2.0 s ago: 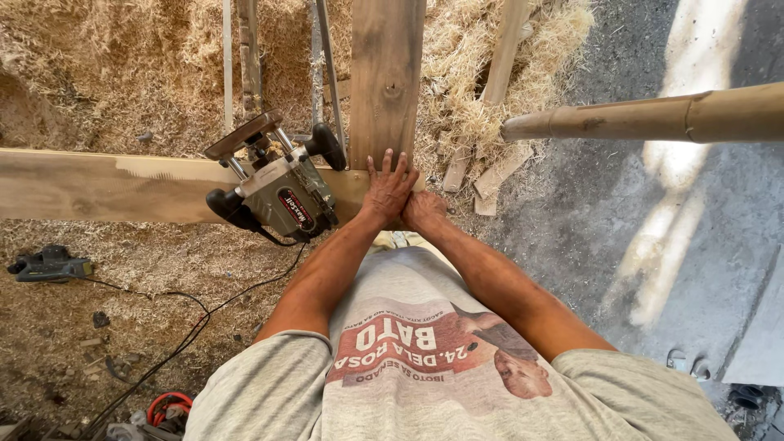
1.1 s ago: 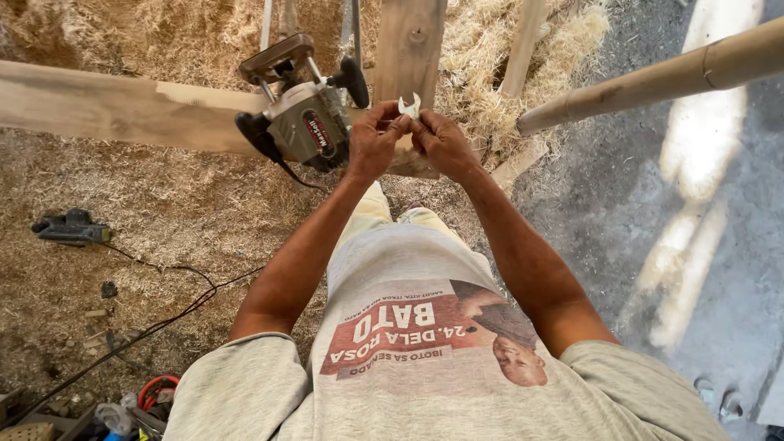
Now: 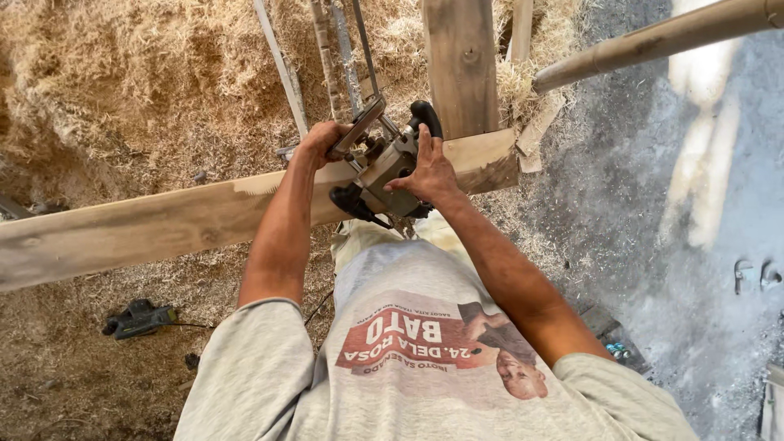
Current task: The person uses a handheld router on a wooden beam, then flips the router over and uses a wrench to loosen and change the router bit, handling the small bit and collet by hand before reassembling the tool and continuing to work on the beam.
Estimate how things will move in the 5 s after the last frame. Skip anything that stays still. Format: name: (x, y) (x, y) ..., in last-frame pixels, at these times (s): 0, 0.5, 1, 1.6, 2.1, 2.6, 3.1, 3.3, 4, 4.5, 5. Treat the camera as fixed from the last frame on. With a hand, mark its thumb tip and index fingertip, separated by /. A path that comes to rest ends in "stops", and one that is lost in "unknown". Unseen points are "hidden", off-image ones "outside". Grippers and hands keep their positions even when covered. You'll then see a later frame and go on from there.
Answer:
plunge router with black base: (386, 165) (426, 135) (411, 157) (424, 157) (427, 162) (418, 161) (415, 153) (418, 152) (428, 152) stops
small open-end metal wrench: hidden hidden hidden hidden (452, 214) (472, 205) (458, 209) hidden hidden hidden hidden
left hand: (362, 125)/(365, 131) (420, 139)/(390, 113) (416, 162)/(409, 136) (411, 194)/(396, 185) (427, 172)/(398, 156) (403, 177)/(399, 180) (398, 171)/(396, 169) (405, 170)/(401, 167) (414, 165)/(409, 164) stops
right hand: (384, 189)/(427, 121) (445, 175)/(475, 120) (494, 171)/(494, 158) (479, 156)/(476, 158) (435, 224)/(441, 240) (472, 218)/(461, 204) (450, 210)/(446, 217) (447, 212)/(446, 223) (452, 202)/(448, 214) (446, 208)/(442, 222) (446, 210)/(442, 221)

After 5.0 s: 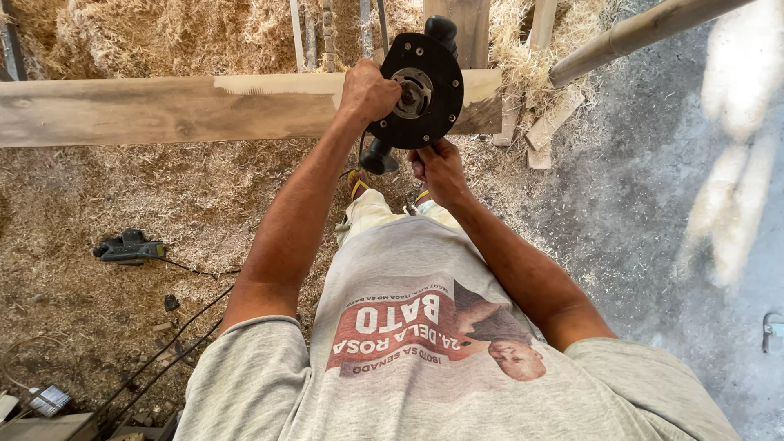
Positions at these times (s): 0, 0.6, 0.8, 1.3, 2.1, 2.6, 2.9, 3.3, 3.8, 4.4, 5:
right hand: (418, 140)/(414, 152) (410, 144)/(405, 149) (416, 146)/(411, 151) (421, 143)/(414, 150) (422, 140)/(418, 155) (439, 102)/(418, 146) (443, 101)/(440, 143) (447, 87)/(448, 134) (453, 92)/(431, 144) (428, 135)/(430, 151) (423, 141)/(430, 157)

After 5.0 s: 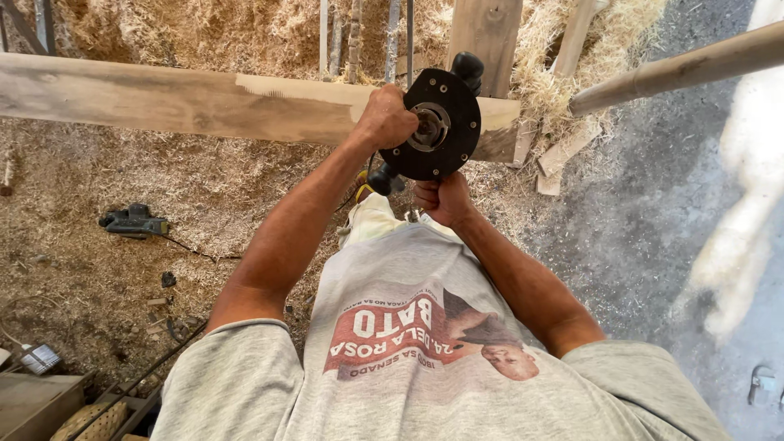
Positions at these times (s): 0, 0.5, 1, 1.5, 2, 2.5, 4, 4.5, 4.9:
plunge router with black base: (432, 126) (438, 126) (441, 124) (445, 119) (453, 124) (444, 126) (435, 136) (437, 140) (436, 142)
left hand: (409, 119)/(405, 115) (412, 120)/(409, 120) (417, 113)/(409, 112) (422, 107)/(420, 106) (430, 116)/(424, 113) (421, 119)/(416, 116) (413, 127)/(409, 124) (414, 130)/(410, 128) (414, 135)/(410, 129)
right hand: (431, 162)/(436, 178) (439, 165)/(451, 181) (430, 166)/(438, 183) (427, 157)/(422, 187) (473, 172)/(468, 188) (453, 168)/(449, 182) (464, 131)/(449, 171) (454, 138)/(469, 177) (455, 139)/(471, 176)

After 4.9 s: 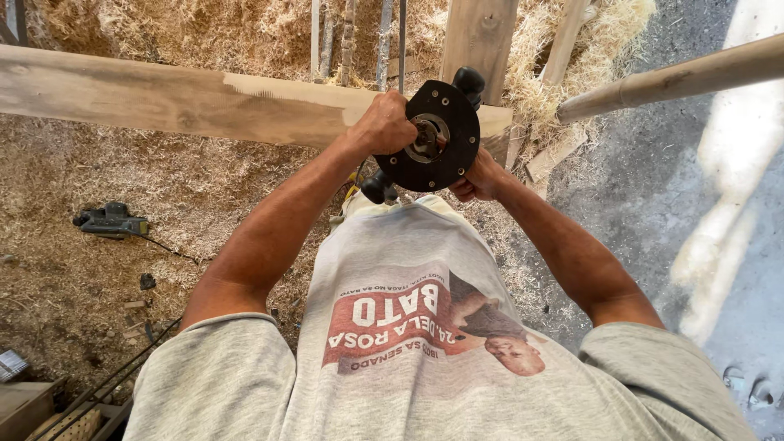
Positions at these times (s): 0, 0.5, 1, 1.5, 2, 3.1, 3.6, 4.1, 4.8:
plunge router with black base: (428, 136) (437, 155) (442, 142) (437, 135) (436, 127) (429, 120) (442, 120) (445, 127) (454, 124)
dark metal router bit: hidden hidden hidden hidden hidden (426, 117) (439, 116) (446, 120) (455, 113)
left hand: (405, 128)/(401, 122) (422, 137)/(421, 129) (424, 132)/(420, 127) (417, 123)/(413, 121) (413, 117)/(413, 114) (417, 108)/(412, 111) (437, 113)/(437, 107) (438, 117)/(429, 115) (456, 111)/(446, 108)
right hand: (447, 133)/(462, 170) (459, 146)/(449, 115) (477, 144)/(477, 149) (471, 132)/(465, 130) (517, 137)/(509, 152) (439, 161)/(446, 122) (449, 151)/(455, 114) (442, 139)/(457, 132) (454, 127)/(461, 124)

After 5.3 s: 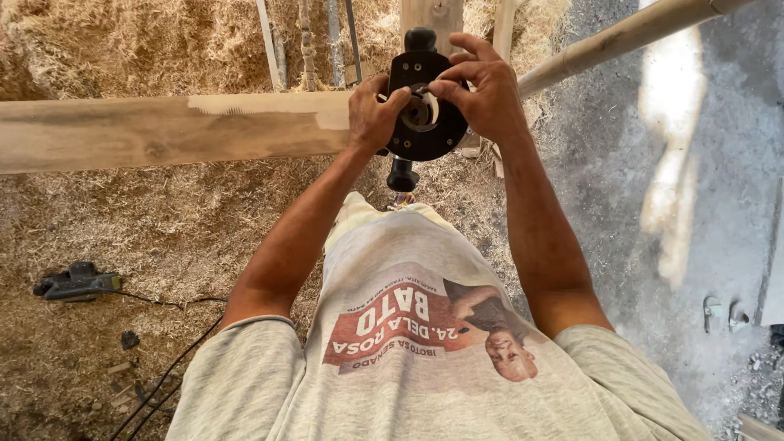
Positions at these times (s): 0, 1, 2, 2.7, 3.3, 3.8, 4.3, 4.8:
plunge router with black base: (420, 108) (366, 83) stops
dark metal router bit: (419, 89) (472, 105) (504, 114) (401, 95) (428, 98) (474, 113) (432, 98) (409, 111)
left hand: (405, 92)/(396, 89) (464, 108)/(466, 92) (485, 119)/(491, 100) (397, 129)/(399, 123) (416, 135)/(413, 126) (472, 119)/(473, 108) (402, 133)/(400, 127) (406, 143)/(406, 136)
right hand: (434, 88)/(441, 79) (497, 121)/(507, 97) (518, 131)/(535, 110) (392, 92)/(397, 83) (432, 100)/(428, 89) (493, 117)/(483, 98) (430, 99)/(438, 82) (403, 107)/(407, 98)

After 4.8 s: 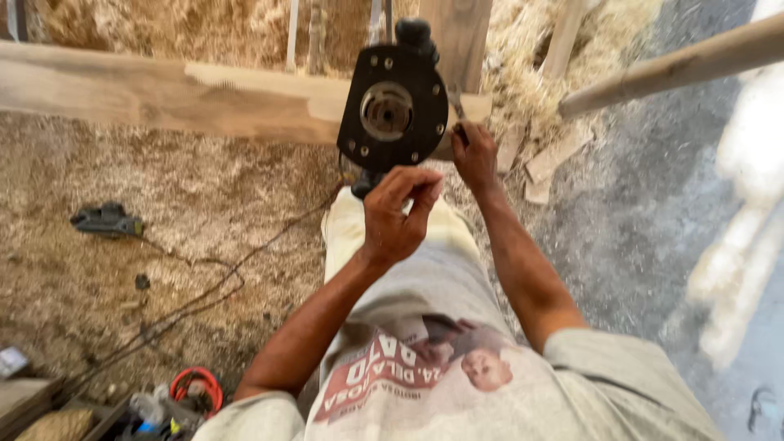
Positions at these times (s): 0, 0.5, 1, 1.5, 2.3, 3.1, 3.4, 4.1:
dark metal router bit: (461, 131) (464, 126) (485, 132) (546, 171) (632, 303) (640, 330) (627, 332) (640, 312)
left hand: (436, 183)/(437, 174) (446, 187)/(446, 179) (468, 162)/(466, 144) (515, 166)/(525, 149) (606, 276)/(633, 268) (595, 317)/(619, 304) (582, 311)/(594, 298) (587, 288)/(613, 275)
right hand: (452, 127)/(459, 119) (453, 126)/(460, 118) (499, 135)/(491, 125) (550, 195)/(565, 138) (622, 327)/(659, 306) (656, 361)/(669, 326) (647, 365)/(657, 333) (644, 347)/(677, 321)

